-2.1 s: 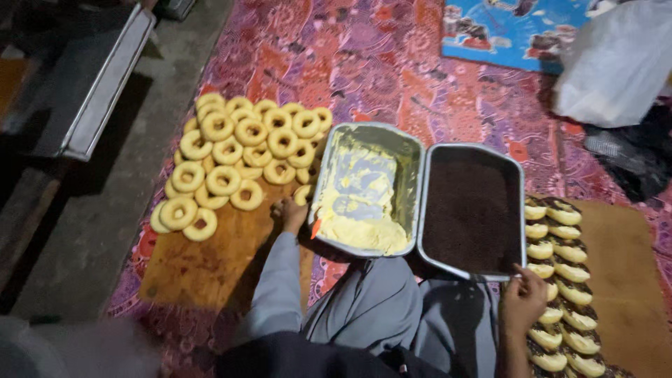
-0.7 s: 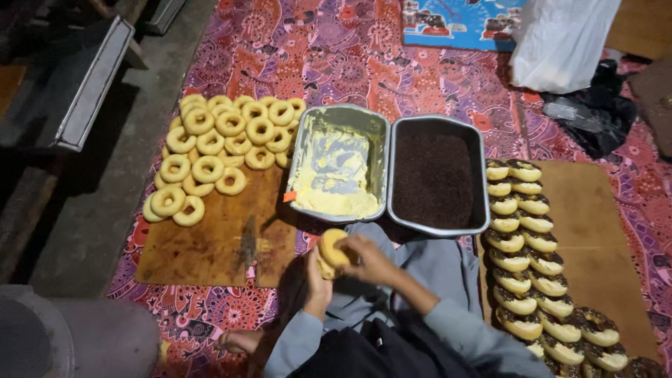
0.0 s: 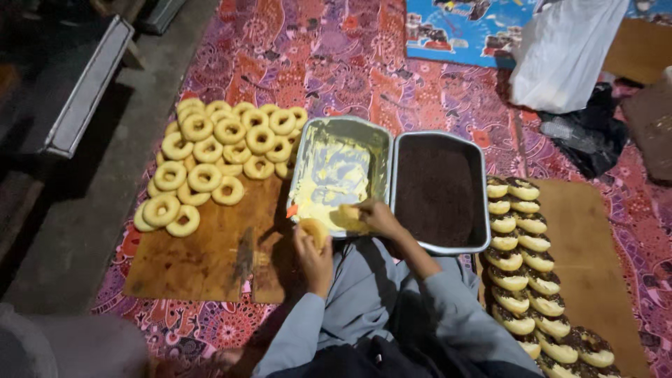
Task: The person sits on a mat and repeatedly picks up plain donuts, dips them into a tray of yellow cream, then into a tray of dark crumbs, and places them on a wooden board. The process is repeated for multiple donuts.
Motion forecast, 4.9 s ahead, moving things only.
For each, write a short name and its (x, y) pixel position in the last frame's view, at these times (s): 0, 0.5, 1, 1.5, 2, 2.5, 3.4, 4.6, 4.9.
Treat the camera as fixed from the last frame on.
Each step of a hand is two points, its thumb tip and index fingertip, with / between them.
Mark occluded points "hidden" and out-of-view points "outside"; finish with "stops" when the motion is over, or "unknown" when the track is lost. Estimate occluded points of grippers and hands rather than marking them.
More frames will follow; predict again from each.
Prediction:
ring donut: (348, 217) (534, 176) (401, 233) (371, 220) (341, 230) (353, 229) (377, 253) (425, 214) (432, 209)
ring donut: (312, 233) (354, 231) (367, 234) (350, 246) (327, 248) (336, 249) (354, 249) (364, 252) (380, 269)
left hand: (329, 239)/(308, 230) (339, 228)/(347, 217) (344, 230)/(366, 213) (325, 239)/(344, 227) (308, 244)/(325, 232) (314, 246)/(333, 234) (339, 248)/(355, 235) (343, 243)/(362, 236) (361, 259)/(383, 256)
right hand: (359, 215)/(355, 206) (563, 195)/(534, 162) (408, 247)/(408, 222) (367, 236)/(365, 219) (346, 237)/(341, 227) (355, 245)/(351, 232) (375, 266)/(380, 244) (427, 223)/(422, 206) (426, 219)/(426, 209)

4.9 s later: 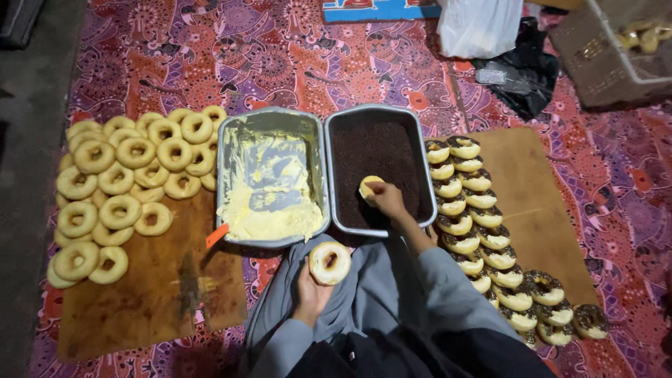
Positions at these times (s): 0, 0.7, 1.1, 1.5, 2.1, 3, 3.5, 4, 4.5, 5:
ring donut: (372, 188) (511, 250) (533, 259) (533, 270) stops
ring donut: (329, 262) (318, 261) (323, 263) (364, 280) (371, 195) (543, 246) (525, 246) stops
orange spatula: (224, 230) (224, 230) (224, 230) (224, 230) (224, 230) (224, 230) (224, 230) (224, 230) (225, 225) (242, 140)
left hand: (307, 257)/(329, 248) (300, 257)/(317, 248) (304, 256)/(322, 248) (348, 260)/(366, 262) (316, 255)/(332, 253) (315, 251)/(331, 250) (318, 256)/(334, 254) (290, 260)/(285, 254) (276, 251)/(281, 241) (278, 243)/(285, 234)
right hand: (368, 198)/(367, 187) (534, 257)/(528, 244) (553, 260)/(555, 253) (460, 262)/(451, 252) (372, 200)/(373, 187) (558, 252)/(564, 246) (547, 262)/(554, 258) (383, 236)/(379, 220) (219, 243)/(218, 226) (242, 124)/(250, 121)

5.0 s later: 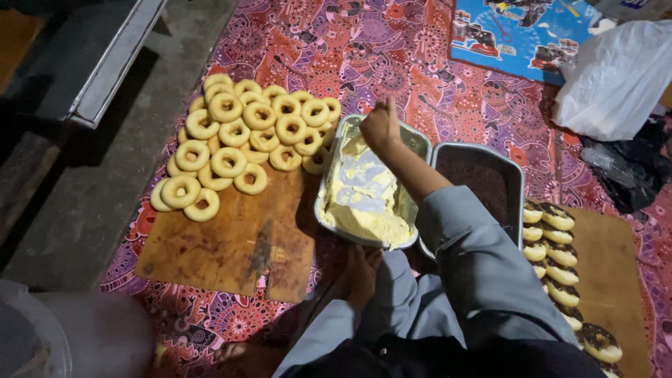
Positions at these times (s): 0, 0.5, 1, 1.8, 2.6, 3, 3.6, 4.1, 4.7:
orange spatula: (364, 144) (331, 159) (368, 183) (407, 214) (387, 211) (385, 234) (428, 226) (408, 273) (426, 243)
left hand: (357, 246)/(363, 240) (359, 248)/(361, 238) (356, 247)/(356, 241) (357, 249)/(358, 242) (357, 246)/(360, 239) (358, 247)/(361, 239) (366, 250)/(364, 236) (374, 268)/(374, 237) (372, 260)/(369, 241)
right hand: (370, 130)/(377, 130) (339, 153)/(342, 150) (383, 176)/(383, 175) (408, 215)/(422, 214) (399, 217)/(399, 214) (411, 259)/(400, 245) (450, 254)/(445, 238) (420, 301)/(419, 282) (443, 285)/(433, 261)

